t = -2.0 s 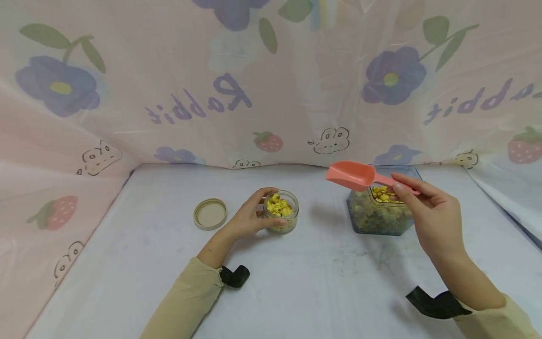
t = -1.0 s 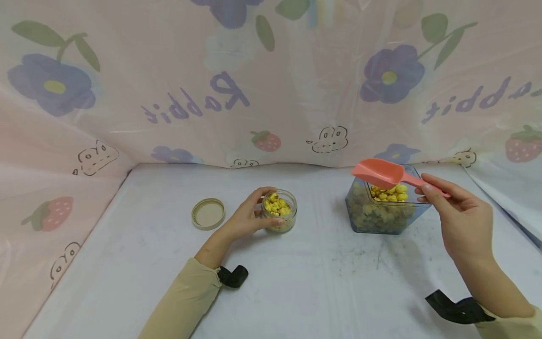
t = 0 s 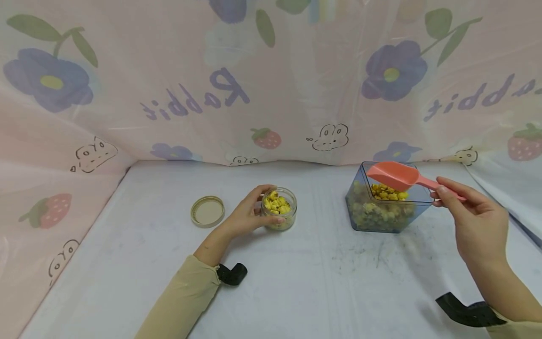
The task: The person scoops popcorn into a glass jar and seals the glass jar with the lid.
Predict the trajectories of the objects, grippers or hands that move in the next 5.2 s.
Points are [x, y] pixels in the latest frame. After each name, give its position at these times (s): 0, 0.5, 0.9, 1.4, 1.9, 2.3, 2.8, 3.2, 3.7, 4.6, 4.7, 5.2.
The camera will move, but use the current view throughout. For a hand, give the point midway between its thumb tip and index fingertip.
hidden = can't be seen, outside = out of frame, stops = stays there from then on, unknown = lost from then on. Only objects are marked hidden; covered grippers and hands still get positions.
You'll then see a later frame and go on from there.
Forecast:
pink plastic scoop: [409, 178] [406, 181] [400, 184] [397, 186] stops
right hand: [443, 183] [440, 184] [433, 185] [425, 187] [423, 189] [424, 188] [431, 186] [442, 183] [443, 179] [401, 188] [395, 189] [374, 196]

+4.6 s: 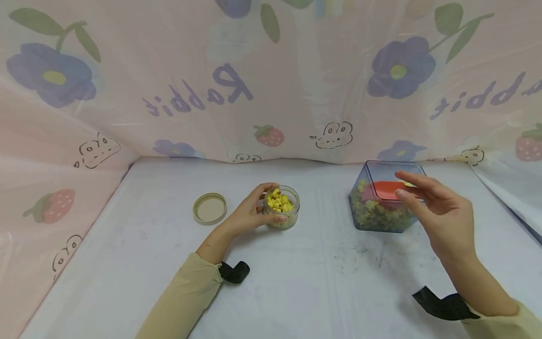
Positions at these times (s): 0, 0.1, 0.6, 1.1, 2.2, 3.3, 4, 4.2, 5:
right hand: [406, 188] [400, 189] [378, 196] [359, 201] [335, 205] [315, 212] [305, 217] [301, 215] [295, 207]

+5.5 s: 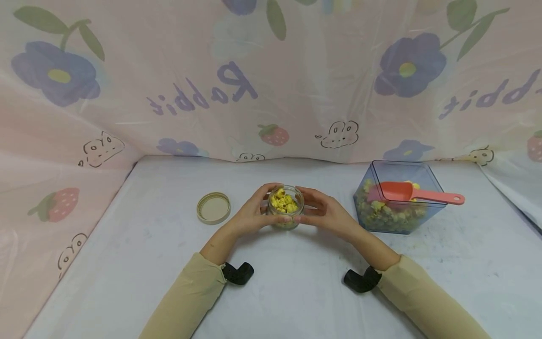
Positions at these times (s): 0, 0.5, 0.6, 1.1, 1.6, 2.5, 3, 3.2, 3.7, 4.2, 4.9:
left hand: [288, 202] [288, 202] [288, 202] [288, 202] [274, 204] [228, 199] [222, 202] [220, 203] [217, 205] [218, 205] [225, 205]

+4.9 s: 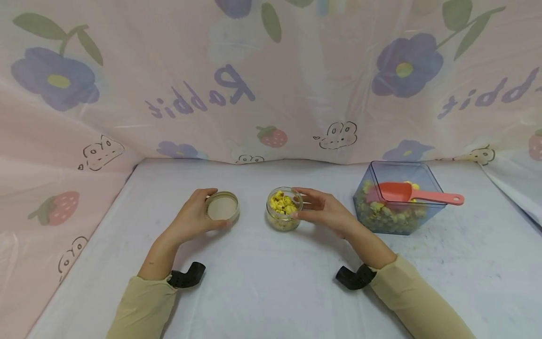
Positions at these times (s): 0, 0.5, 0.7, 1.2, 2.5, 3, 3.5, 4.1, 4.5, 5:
round beige jar lid: [222, 207] [234, 206] [239, 201] [248, 193] [248, 191] [250, 192] [253, 190] [259, 188] [266, 188] [273, 190]
left hand: [223, 207] [238, 206] [243, 202] [250, 193] [250, 191] [252, 192] [257, 190] [264, 189] [269, 188] [276, 191]

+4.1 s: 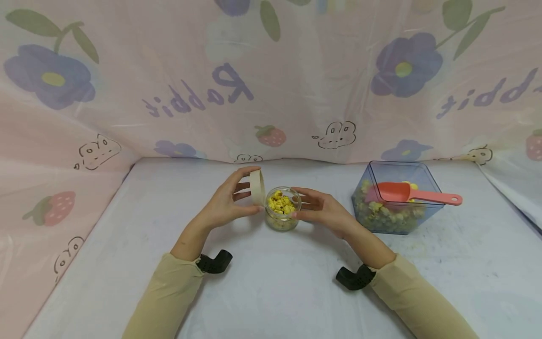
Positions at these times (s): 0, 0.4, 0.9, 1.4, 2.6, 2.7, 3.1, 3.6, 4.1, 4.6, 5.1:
round beige jar lid: [257, 188] [264, 188] [271, 190] [277, 192] [282, 198] stops
left hand: [262, 189] [267, 188] [275, 191] [279, 193] [283, 198] stops

